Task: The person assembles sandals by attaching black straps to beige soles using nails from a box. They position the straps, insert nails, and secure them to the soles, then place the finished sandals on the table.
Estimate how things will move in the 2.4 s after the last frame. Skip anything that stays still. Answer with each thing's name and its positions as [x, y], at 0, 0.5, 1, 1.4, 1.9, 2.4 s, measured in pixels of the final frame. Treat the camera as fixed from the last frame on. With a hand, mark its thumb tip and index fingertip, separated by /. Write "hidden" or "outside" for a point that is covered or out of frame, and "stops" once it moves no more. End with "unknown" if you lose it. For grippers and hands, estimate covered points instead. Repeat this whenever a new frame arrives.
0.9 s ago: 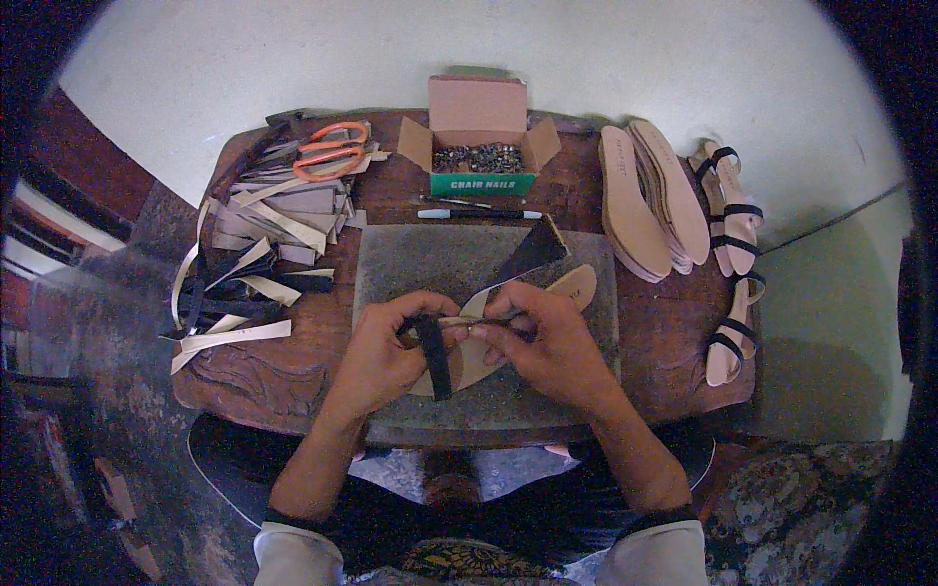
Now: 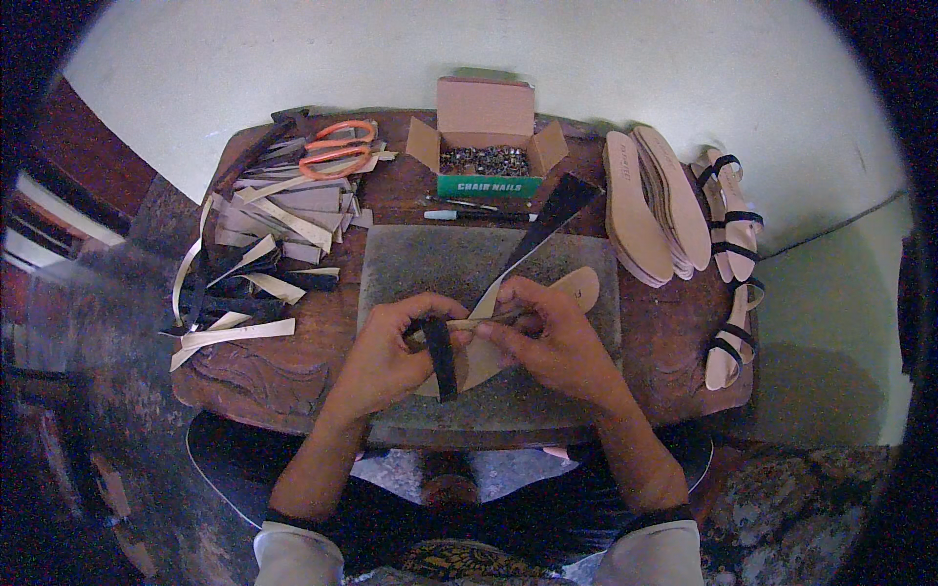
beige sandal sole with black toe strap: [491, 349] [492, 347] [499, 346] [493, 345] [461, 241] [451, 219]
long black strap with beige underside: [525, 246] [515, 228] [510, 225] [548, 331] [480, 306] [460, 302]
left hand: [469, 342]/[463, 323] [466, 340]/[462, 319] [461, 339]/[465, 313] [460, 335]/[467, 306] [412, 288]/[406, 257] [399, 294]/[385, 257]
right hand: [487, 332]/[495, 313] [481, 334]/[489, 314] [493, 305]/[496, 278] [523, 396]/[506, 295] [524, 332]/[504, 319] [507, 327]/[527, 303]

